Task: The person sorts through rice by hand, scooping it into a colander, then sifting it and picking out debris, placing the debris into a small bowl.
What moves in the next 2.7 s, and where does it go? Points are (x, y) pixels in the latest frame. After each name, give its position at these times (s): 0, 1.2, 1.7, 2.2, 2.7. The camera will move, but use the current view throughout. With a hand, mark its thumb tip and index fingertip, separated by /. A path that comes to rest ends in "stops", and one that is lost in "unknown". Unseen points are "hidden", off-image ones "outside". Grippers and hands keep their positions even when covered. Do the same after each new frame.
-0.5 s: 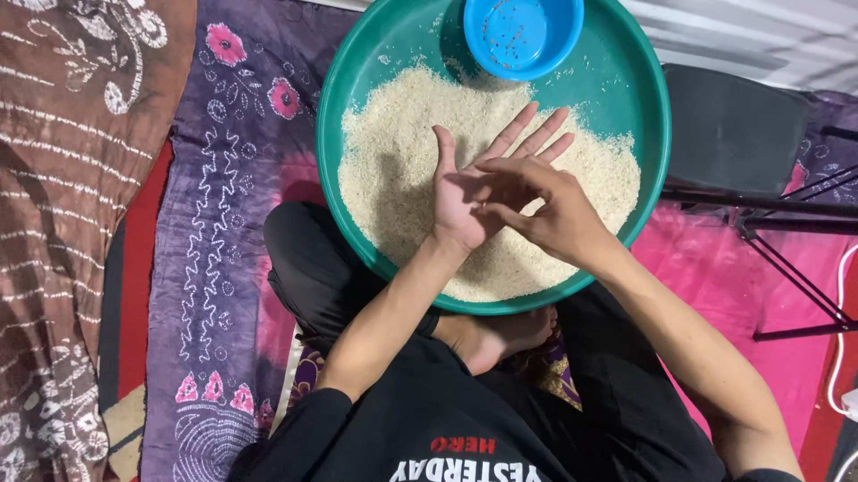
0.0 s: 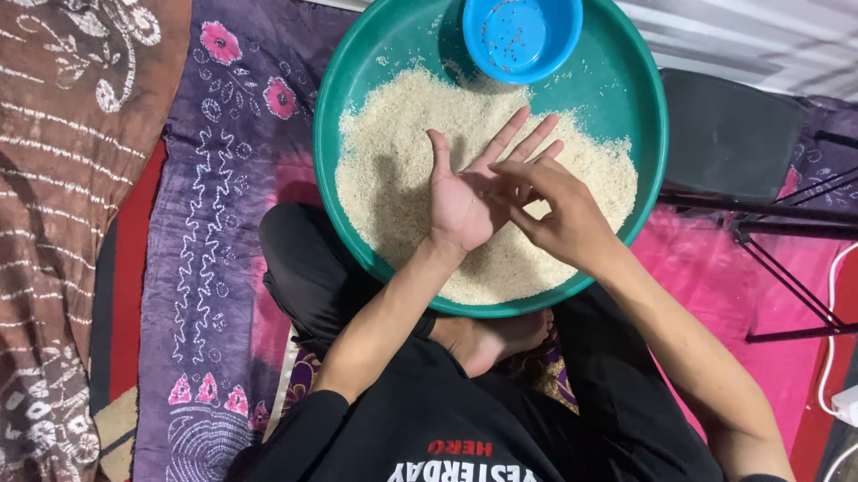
left hand: (421, 130)/(524, 109) (448, 155)/(478, 186) (472, 146)/(460, 150) (435, 153)/(431, 133) (454, 172)/(460, 154)
right hand: (504, 206)/(494, 167) (498, 196)/(497, 189) (499, 158)/(494, 147) (549, 138)/(553, 123) (489, 210)/(470, 176)

